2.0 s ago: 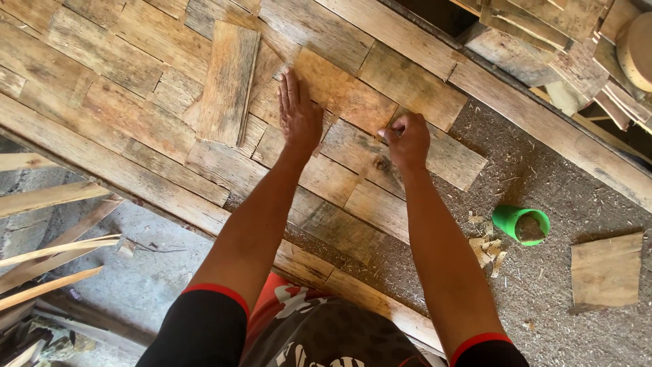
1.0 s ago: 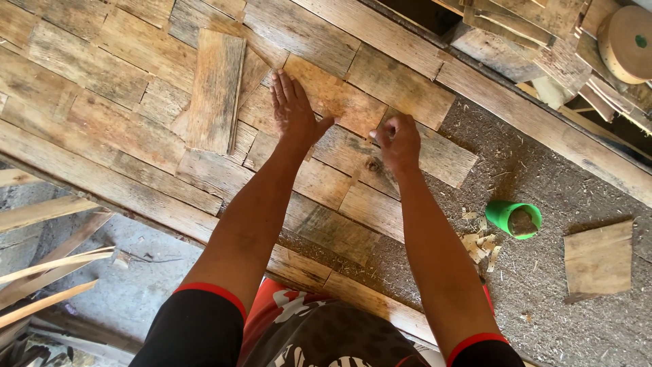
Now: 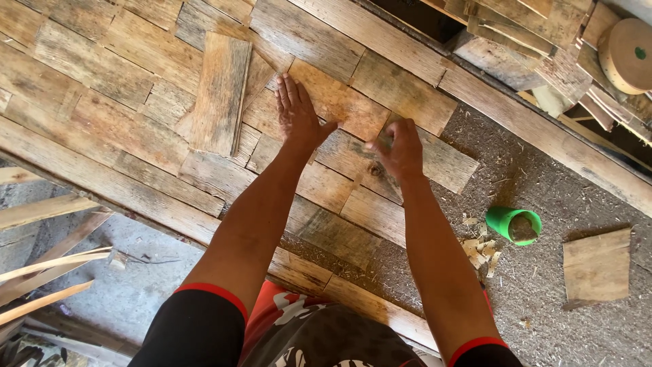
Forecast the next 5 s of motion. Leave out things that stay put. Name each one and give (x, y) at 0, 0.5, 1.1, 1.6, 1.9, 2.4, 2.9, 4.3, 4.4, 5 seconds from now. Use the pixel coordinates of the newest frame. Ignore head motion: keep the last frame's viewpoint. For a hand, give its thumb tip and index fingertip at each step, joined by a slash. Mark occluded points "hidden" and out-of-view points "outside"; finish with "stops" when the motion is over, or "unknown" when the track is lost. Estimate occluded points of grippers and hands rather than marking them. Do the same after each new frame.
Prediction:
small brown paper tape strip: hidden hidden hidden hidden hidden (518, 284) (508, 279) (500, 228) (501, 227) (516, 240)
left hand: (339, 124)/(294, 80) (335, 119)/(296, 80) (315, 124)/(304, 110) (357, 240)/(356, 228) (372, 258)/(372, 249) (447, 282)/(437, 277) (493, 266)/(490, 263) (505, 225)/(465, 204) (500, 222)/(458, 207) (509, 230)/(500, 213)
right hand: (368, 140)/(388, 135) (400, 156)/(409, 147) (452, 260)/(456, 255) (499, 258)/(504, 251) (494, 251)/(501, 242) (524, 282)/(523, 284) (528, 303)/(533, 298) (510, 234)/(524, 236) (514, 237)/(527, 239) (530, 247)/(547, 244)

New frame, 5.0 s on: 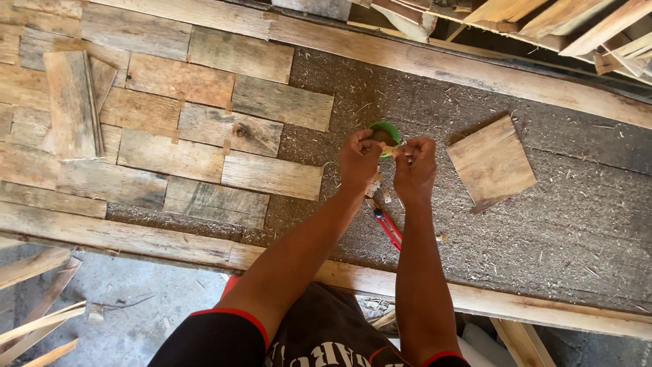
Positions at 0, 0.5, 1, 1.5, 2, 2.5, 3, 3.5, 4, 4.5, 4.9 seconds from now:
small brown paper tape strip: (388, 150) (394, 150) (380, 145) (378, 146) (327, 150) (263, 136) (251, 92) (243, 87) stops
left hand: (382, 143)/(371, 132) (387, 147)/(384, 136) (374, 144)/(367, 135) (368, 148)/(364, 135) (317, 152)/(307, 140) (242, 137)/(233, 133) (235, 131)/(224, 110) (237, 123)/(228, 103) (234, 119)/(226, 94) (239, 120)/(229, 90) (242, 119)/(230, 90)
right hand: (398, 151)/(410, 141) (406, 147)/(415, 136) (381, 142)/(396, 135) (395, 141)/(403, 138) (327, 148)/(330, 149) (257, 130)/(261, 130) (239, 84)/(244, 83) (236, 78)/(241, 78) (238, 77)/(240, 77) (240, 74)/(242, 71) (225, 74)/(237, 66)

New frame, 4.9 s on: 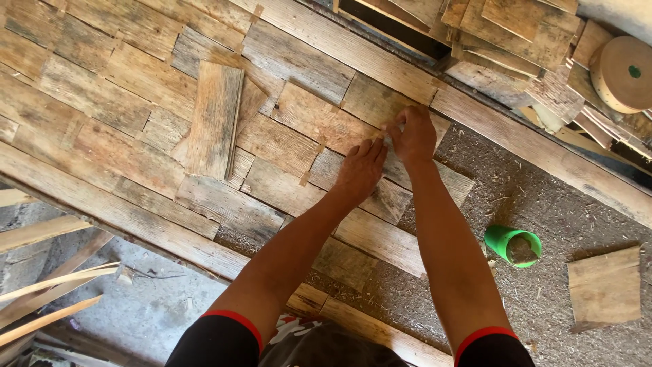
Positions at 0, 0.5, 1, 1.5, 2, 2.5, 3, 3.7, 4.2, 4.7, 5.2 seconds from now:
small brown paper tape strip: hidden hidden hidden hidden hidden hidden hidden (489, 324) (511, 312) (505, 274) (499, 251)
left hand: (381, 174)/(384, 145) (382, 172)/(383, 148) (366, 162)/(370, 147) (350, 249)/(347, 242) (362, 281)/(363, 274) (379, 308)/(377, 302) (431, 333)/(431, 322) (479, 325)/(471, 318) (504, 299)/(502, 296) (504, 273)/(500, 268) (501, 250)/(466, 235)
right hand: (382, 125)/(399, 123) (385, 126)/(401, 119) (400, 129)/(409, 120) (418, 266)/(419, 260) (490, 285)/(494, 280) (484, 294)/(493, 291) (502, 303)/(501, 300) (508, 321)/(510, 321) (528, 328)/(532, 321) (514, 281)/(515, 278) (511, 264)/(527, 262)

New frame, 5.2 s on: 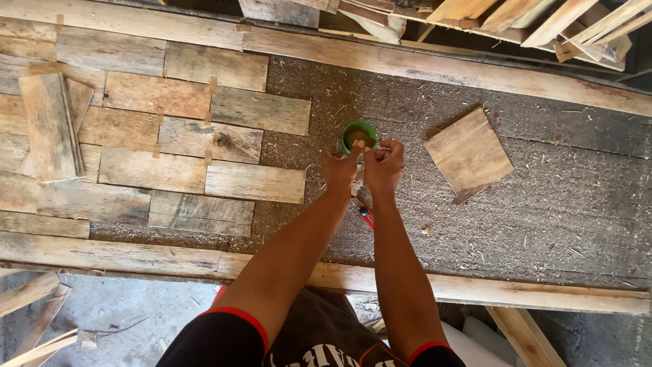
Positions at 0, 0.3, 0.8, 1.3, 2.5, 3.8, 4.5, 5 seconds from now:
small brown paper tape strip: (361, 146) (364, 146) (360, 147) (356, 145) (328, 162) (179, 93) stops
left hand: (362, 144)/(337, 148) (359, 139)/(335, 146) (353, 143)/(350, 138) (350, 144)/(341, 137) (319, 165)/(307, 156) (188, 130)/(173, 112) (189, 121)/(173, 100) (191, 120)/(172, 96)
right hand: (369, 150)/(383, 143) (372, 150)/(386, 143) (371, 146)/(380, 131) (381, 138)/(389, 125) (331, 158)/(336, 157) (177, 84)/(184, 82) (174, 79)/(179, 82) (167, 79)/(173, 78)

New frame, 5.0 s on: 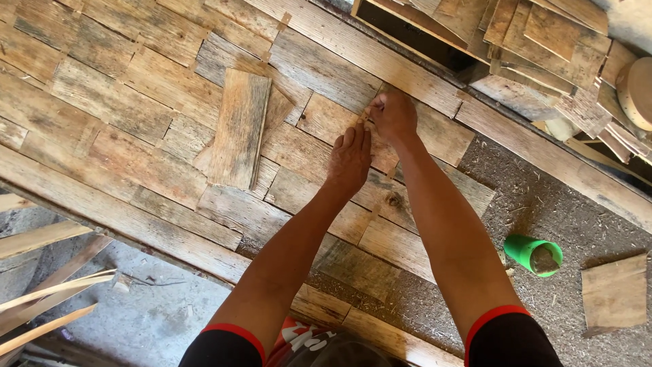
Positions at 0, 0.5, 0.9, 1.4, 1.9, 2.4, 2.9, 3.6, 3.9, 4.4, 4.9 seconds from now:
small brown paper tape strip: hidden hidden hidden hidden hidden hidden hidden hidden hidden (495, 287) (515, 330)
left hand: (369, 158)/(364, 128) (372, 156)/(365, 126) (369, 155)/(364, 126) (371, 156)/(365, 126) (356, 153)/(363, 131) (343, 155)/(336, 132) (339, 276)/(339, 268) (396, 309)/(394, 304) (412, 334)/(407, 329) (420, 351)/(416, 344) (502, 319)/(495, 325)
right hand: (368, 108)/(372, 110) (366, 109)/(372, 111) (369, 105)/(379, 105) (366, 102)/(380, 106) (367, 109)/(381, 104) (360, 121)/(382, 105) (396, 164)/(397, 163) (492, 312)/(493, 305) (501, 294)/(503, 289) (500, 289)/(501, 286) (535, 340)/(532, 342)

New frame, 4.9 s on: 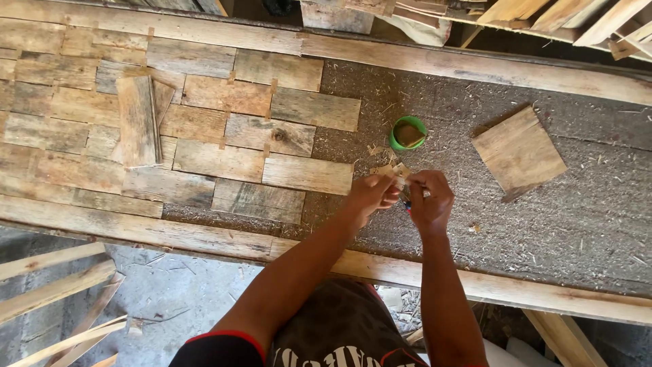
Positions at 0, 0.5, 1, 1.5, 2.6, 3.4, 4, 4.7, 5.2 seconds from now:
small brown paper tape strip: (401, 180) (398, 158) (391, 138) (388, 133) (386, 133) (382, 127) (331, 99) (292, 56) (294, 51)
left hand: (392, 178)/(394, 190) (394, 152)/(394, 155) (387, 139)/(385, 134) (388, 132)/(355, 132) (380, 134)/(368, 118) (376, 130)/(363, 116) (321, 110)/(306, 101) (282, 73)/(276, 50) (283, 72)/(276, 47)
right hand: (414, 177)/(410, 180) (405, 161)/(404, 155) (395, 137)/(402, 135) (392, 134)/(406, 130) (398, 130)/(407, 115) (403, 119)/(406, 119) (336, 97)/(338, 97) (294, 54)/(293, 53) (297, 46)/(297, 49)

